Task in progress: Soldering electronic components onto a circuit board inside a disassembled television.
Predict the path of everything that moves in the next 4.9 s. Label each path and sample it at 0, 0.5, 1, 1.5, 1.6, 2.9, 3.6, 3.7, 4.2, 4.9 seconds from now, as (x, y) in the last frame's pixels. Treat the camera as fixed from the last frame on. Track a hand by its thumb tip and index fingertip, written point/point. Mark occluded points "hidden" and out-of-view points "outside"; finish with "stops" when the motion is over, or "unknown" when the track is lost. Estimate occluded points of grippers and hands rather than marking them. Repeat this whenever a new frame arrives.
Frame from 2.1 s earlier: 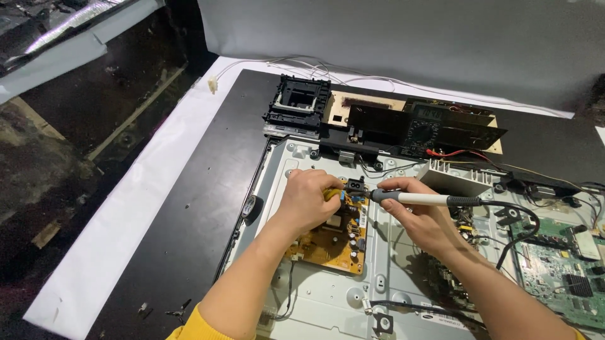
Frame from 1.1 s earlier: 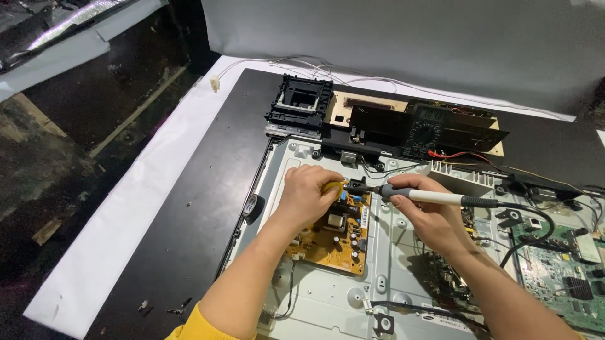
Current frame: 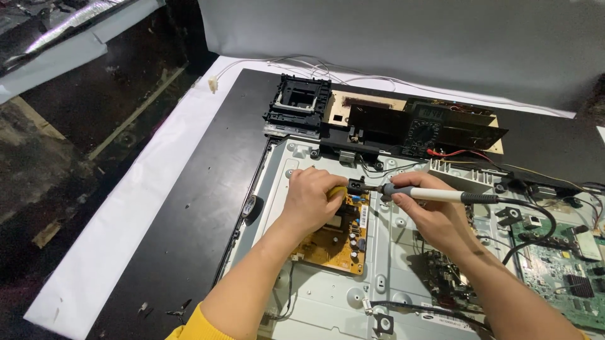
white and grey soldering iron: (428, 194) (429, 195) (410, 208) (412, 207) (410, 209) (399, 214) (395, 213) (393, 215) (380, 235) (388, 218)
small yellow hand tool: (336, 192) (320, 181) (313, 187) (318, 190) (319, 188) (318, 191) (308, 187) (310, 188) (314, 191) (305, 192)
left hand: (341, 192)/(347, 185) (324, 181)/(329, 177) (316, 190)/(324, 187) (322, 191)/(332, 187) (322, 189)/(331, 185) (320, 194)/(328, 192) (311, 191)/(317, 188) (314, 192)/(320, 189) (318, 193)/(319, 192) (305, 197)/(312, 195)
right hand: (394, 192)/(392, 182) (393, 193)/(391, 182) (380, 206)/(374, 192) (382, 204)/(376, 190) (381, 204)/(374, 190) (372, 214)/(366, 199) (373, 213)/(365, 194) (372, 214)/(363, 194) (361, 233)/(351, 216) (366, 217)/(358, 202)

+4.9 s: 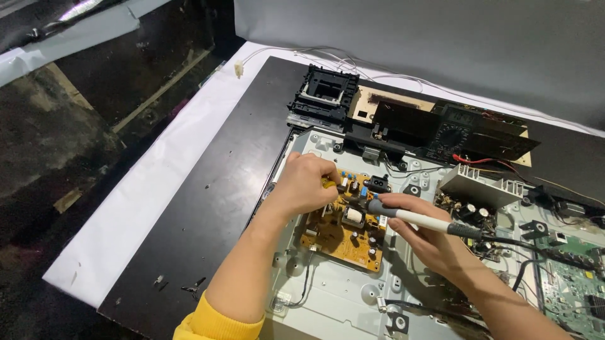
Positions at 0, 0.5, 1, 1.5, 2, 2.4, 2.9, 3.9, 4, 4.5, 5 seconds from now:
white and grey soldering iron: (413, 218) (405, 228) (405, 225) (403, 228) (410, 217) (412, 216) (438, 201) (412, 185) stops
right hand: (390, 215)/(384, 199) (383, 228)/(376, 211) (384, 228)/(378, 210) (381, 228)/(374, 210) (386, 219)/(378, 200) (390, 213)/(383, 196) (411, 200)/(405, 192) (387, 186)/(376, 185) (385, 186)/(376, 186) (383, 183)/(376, 180) (381, 184)/(372, 179)

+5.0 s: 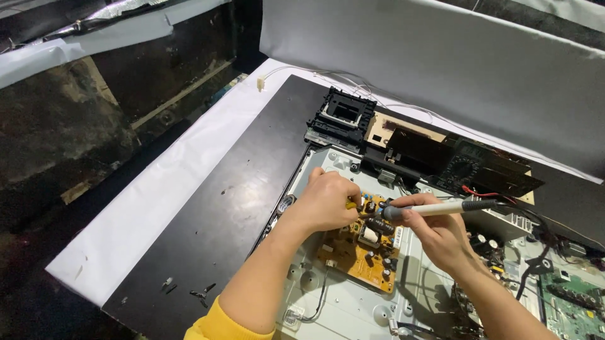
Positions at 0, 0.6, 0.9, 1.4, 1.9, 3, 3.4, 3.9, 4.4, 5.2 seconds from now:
right hand: (401, 207)/(392, 201) (399, 208)/(388, 202) (401, 212)/(390, 206) (397, 217)/(386, 207) (411, 213)/(399, 206) (409, 218)/(397, 210) (412, 210)/(401, 210) (411, 212)/(401, 209) (399, 218)/(390, 210) (398, 218)/(389, 210)

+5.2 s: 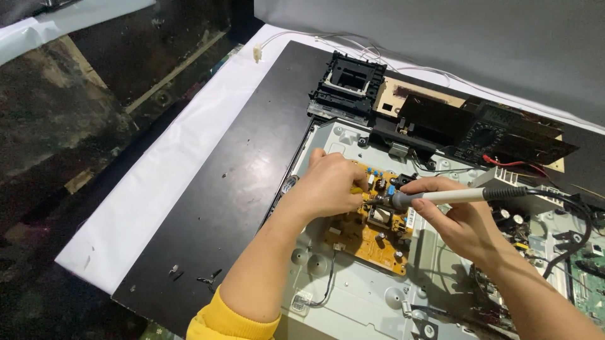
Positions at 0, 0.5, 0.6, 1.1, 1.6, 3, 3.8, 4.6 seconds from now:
white and grey soldering iron: (442, 197) (429, 224) (422, 232) (409, 242) (420, 236) (417, 237) stops
small yellow hand tool: (356, 191) (359, 195) (359, 196) (360, 196) (360, 196) (361, 202) (360, 203) (355, 201)
left hand: (352, 192)/(360, 196) (353, 196)/(364, 202) (352, 196)/(364, 203) (354, 198)/(365, 205) (355, 198)/(363, 205) (354, 201)/(360, 212) (353, 201)/(361, 213) (345, 201)/(355, 209)
right hand: (415, 199)/(404, 190) (401, 222)/(400, 212) (397, 227)/(394, 218) (384, 235)/(384, 224) (393, 233)/(390, 223) (391, 232)/(387, 225) (391, 232)/(387, 225) (386, 236)/(384, 225)

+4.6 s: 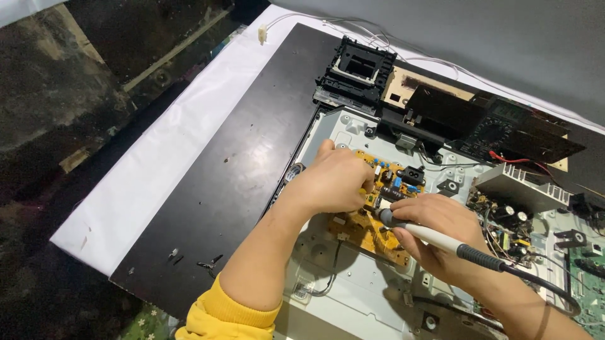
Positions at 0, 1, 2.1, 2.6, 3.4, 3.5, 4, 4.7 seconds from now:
white and grey soldering iron: (423, 232) (454, 212) (385, 209) (392, 208) (377, 227) (381, 229) (392, 221) (481, 260)
small yellow hand tool: (362, 191) (345, 175) hidden hidden hidden hidden hidden (344, 207)
left hand: (352, 191)/(361, 199) (337, 179)/(348, 187) (337, 181)/(349, 192) (334, 181)/(345, 190) (333, 186)/(340, 195) (332, 186)/(340, 195) (333, 186)/(343, 195) (349, 210)/(356, 210)
right hand: (396, 228)/(393, 217) (424, 217)/(413, 201) (366, 212)/(363, 199) (373, 210)/(368, 198) (352, 228)/(355, 219) (354, 227)/(357, 220) (369, 221)/(367, 211) (448, 256)/(440, 239)

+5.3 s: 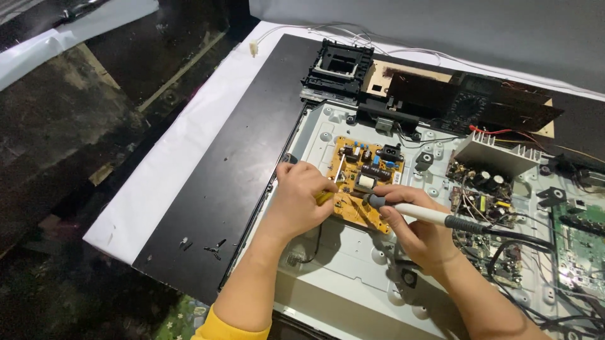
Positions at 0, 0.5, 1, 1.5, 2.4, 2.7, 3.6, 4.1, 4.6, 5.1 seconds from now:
white and grey soldering iron: (413, 211) (407, 211) (417, 209) (411, 212) (416, 213) (412, 214) (409, 218) (413, 222) (403, 227) (403, 226)
small yellow hand tool: (324, 196) (327, 195) (328, 195) (330, 197) (322, 196) (323, 196) (321, 198) (315, 195) (318, 197) (309, 193)
left hand: (333, 199)/(336, 194) (336, 197)/(338, 191) (337, 198)/(338, 192) (336, 199)/(339, 194) (329, 201)/(334, 197) (331, 202)/(334, 197) (327, 204)/(332, 200) (321, 201)/(326, 198) (322, 202)/(327, 199) (313, 197)/(319, 196)
right hand: (379, 205)/(387, 198) (375, 205)/(380, 198) (384, 201)/(390, 197) (379, 204)/(386, 198) (388, 208)/(391, 203) (385, 209)/(388, 203) (380, 212)/(383, 205) (381, 214)/(385, 207) (374, 220)/(376, 212) (372, 220)/(374, 211)

